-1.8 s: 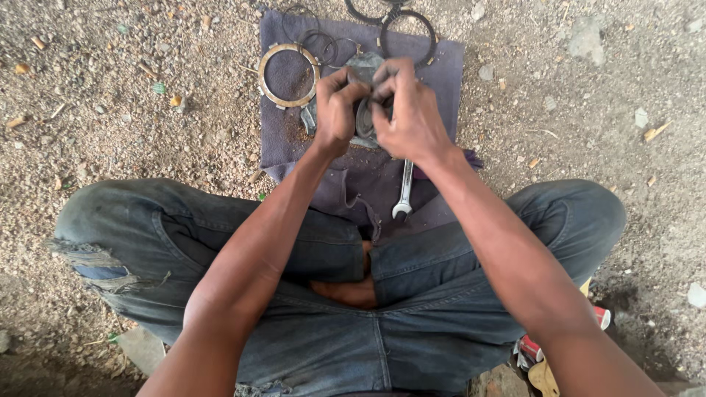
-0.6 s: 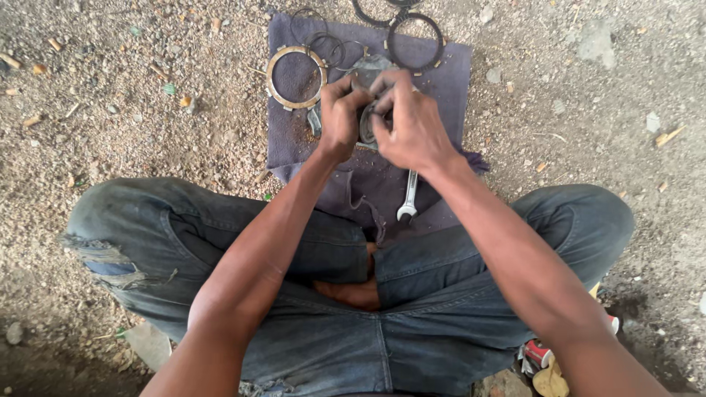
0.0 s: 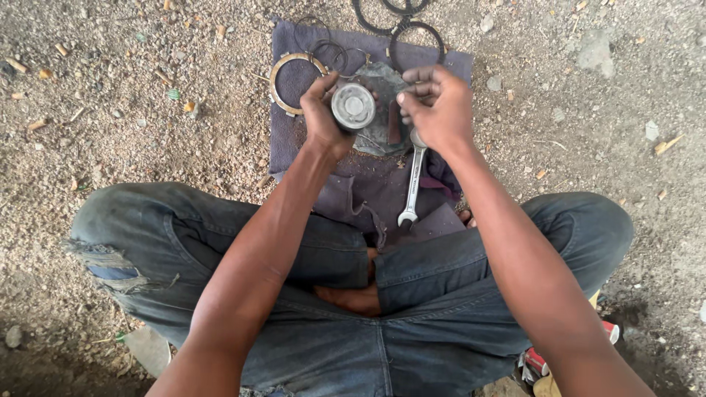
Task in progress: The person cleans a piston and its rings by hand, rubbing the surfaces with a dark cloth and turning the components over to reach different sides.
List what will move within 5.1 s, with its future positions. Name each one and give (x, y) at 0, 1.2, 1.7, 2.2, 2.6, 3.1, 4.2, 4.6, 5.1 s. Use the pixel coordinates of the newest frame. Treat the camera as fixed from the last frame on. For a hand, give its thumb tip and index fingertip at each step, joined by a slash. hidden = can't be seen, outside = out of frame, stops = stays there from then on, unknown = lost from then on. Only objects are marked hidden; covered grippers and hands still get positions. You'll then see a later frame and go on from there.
left hand: (331, 73)/(357, 81) (345, 70)/(357, 81) (343, 61)/(356, 73) (347, 65)/(356, 76) (340, 61)/(350, 70) (342, 59)/(352, 74) (342, 65)/(353, 77) (333, 58)/(349, 80) (322, 57)/(339, 73)
right hand: (402, 97)/(406, 79) (378, 116)/(379, 113) (374, 118)/(377, 109) (372, 126)/(375, 118) (371, 125)/(372, 118) (371, 127)/(372, 120) (368, 130)/(372, 123) (499, 43)/(489, 44) (435, 168)/(466, 127)

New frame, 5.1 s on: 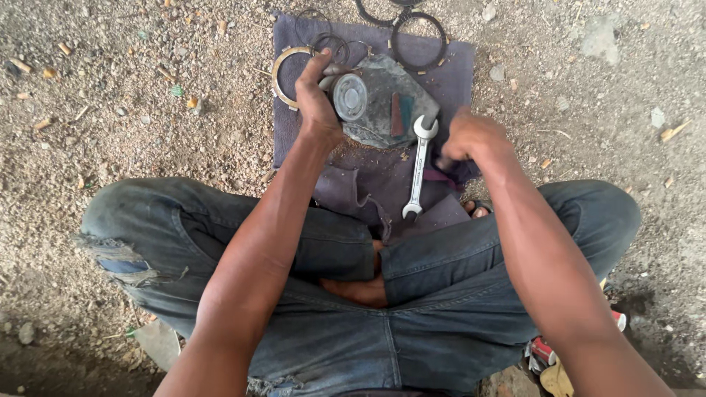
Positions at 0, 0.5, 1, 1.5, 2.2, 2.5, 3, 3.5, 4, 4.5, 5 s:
round grey metal piston: (349, 97) (362, 105) (362, 107) (352, 99) (347, 91) (347, 88) (350, 100) stops
dark purple rag: (455, 168) (377, 116) (409, 73) (418, 91) (383, 112) (400, 103) (454, 140) stops
small folded piece of sandpaper: (402, 115) hidden hidden hidden hidden hidden hidden (394, 116) (388, 106) (372, 119) (365, 120)
left hand: (323, 53)/(339, 69) (348, 57)/(360, 69) (344, 60)/(370, 69) (329, 52)/(353, 70) (315, 47)/(338, 63) (315, 46)/(331, 62) (331, 57)/(347, 72) (336, 57)/(354, 71) (338, 58)/(354, 73) (331, 60)/(343, 72) (328, 62)/(343, 73)
right hand: (438, 163)/(468, 121) (383, 127)/(378, 111) (400, 108)/(393, 102) (414, 103)/(407, 88) (368, 120)/(368, 106) (388, 117)/(385, 98) (400, 109)/(422, 89) (391, 130)/(399, 119) (386, 115)/(383, 89) (380, 120)/(366, 111) (361, 124)/(360, 115)

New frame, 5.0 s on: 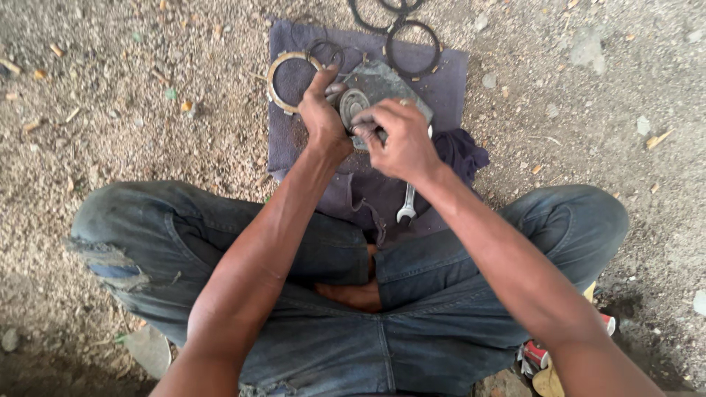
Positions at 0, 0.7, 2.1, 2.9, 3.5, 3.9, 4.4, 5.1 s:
round grey metal piston: (353, 109) (353, 114) (357, 111) (358, 110) (378, 109) (377, 123) stops
small folded piece of sandpaper: (364, 129) (372, 128) (377, 127) (409, 99) (415, 100) (404, 110) (390, 115) (385, 119)
left hand: (327, 69)/(341, 80) (329, 72)/(339, 80) (334, 67)/(345, 78) (340, 63)/(362, 78) (396, 126)/(373, 81) (394, 149)/(369, 93) (390, 144)/(373, 96) (390, 149)/(373, 103)
right hand: (360, 132)/(359, 124) (368, 133)/(368, 124) (366, 130)/(369, 123) (395, 102)/(395, 93) (405, 102)/(410, 96) (397, 114)/(400, 105) (390, 118)/(391, 112) (386, 122)/(395, 112)

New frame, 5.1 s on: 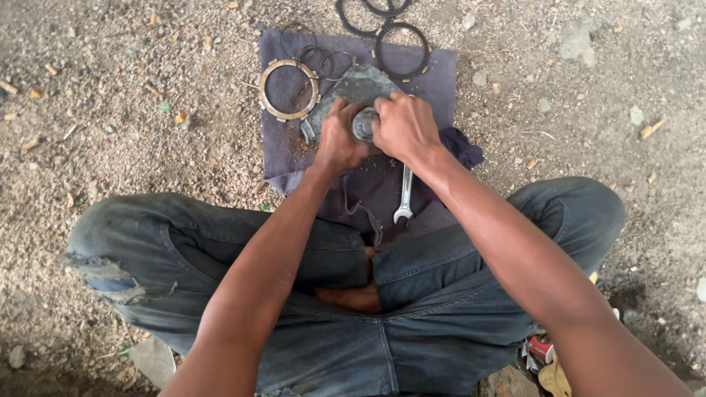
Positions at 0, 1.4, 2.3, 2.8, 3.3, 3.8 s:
small folded piece of sandpaper: (375, 119) (385, 116) (398, 116) (382, 116) (378, 118) (385, 123)

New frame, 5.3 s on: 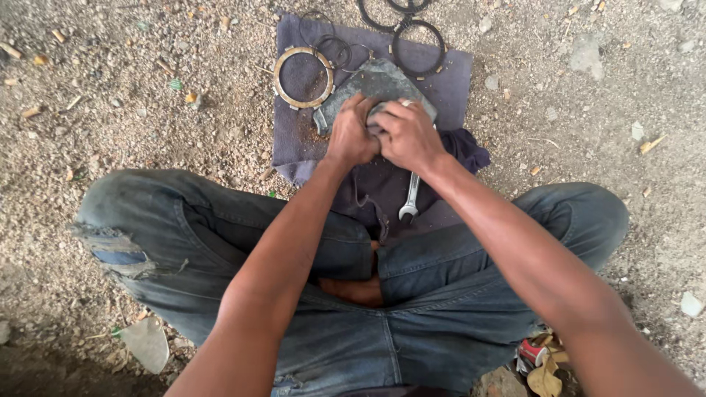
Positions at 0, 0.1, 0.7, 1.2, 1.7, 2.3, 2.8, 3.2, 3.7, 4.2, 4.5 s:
small folded piece of sandpaper: (376, 128) (378, 128) (386, 129) (387, 121) (388, 117) (388, 128) (389, 120) (382, 125) (383, 126) (386, 120) (388, 126)
left hand: (380, 128)/(383, 96) (385, 146)/(378, 101) (383, 134)/(385, 97) (381, 134)/(381, 103) (388, 146)/(379, 104) (387, 136)/(387, 99) (391, 149)/(380, 103) (389, 137)/(380, 99) (387, 142)/(381, 103) (391, 151)/(379, 102) (392, 147)/(382, 104)
right hand: (377, 130)/(373, 126) (392, 114)/(387, 110) (382, 130)/(383, 126) (380, 120)/(385, 114) (381, 117)/(384, 113) (381, 130)/(382, 124) (383, 126)/(385, 122) (383, 129)/(381, 130) stops

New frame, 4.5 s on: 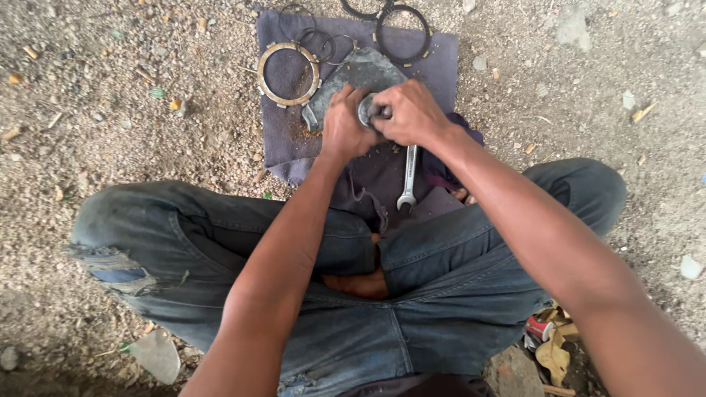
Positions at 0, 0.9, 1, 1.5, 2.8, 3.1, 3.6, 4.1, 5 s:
small folded piece of sandpaper: (381, 111) (380, 116) (384, 119) (380, 118) (405, 98) (412, 100) (393, 115) (394, 95) (393, 111)
right hand: (378, 118)/(377, 115) (378, 122)/(379, 117) (382, 123)/(379, 115) (378, 122)/(380, 119) (391, 99)/(395, 94) (395, 104)/(399, 99) (377, 113)/(384, 106) (381, 86)/(391, 83) (386, 97)/(391, 102)

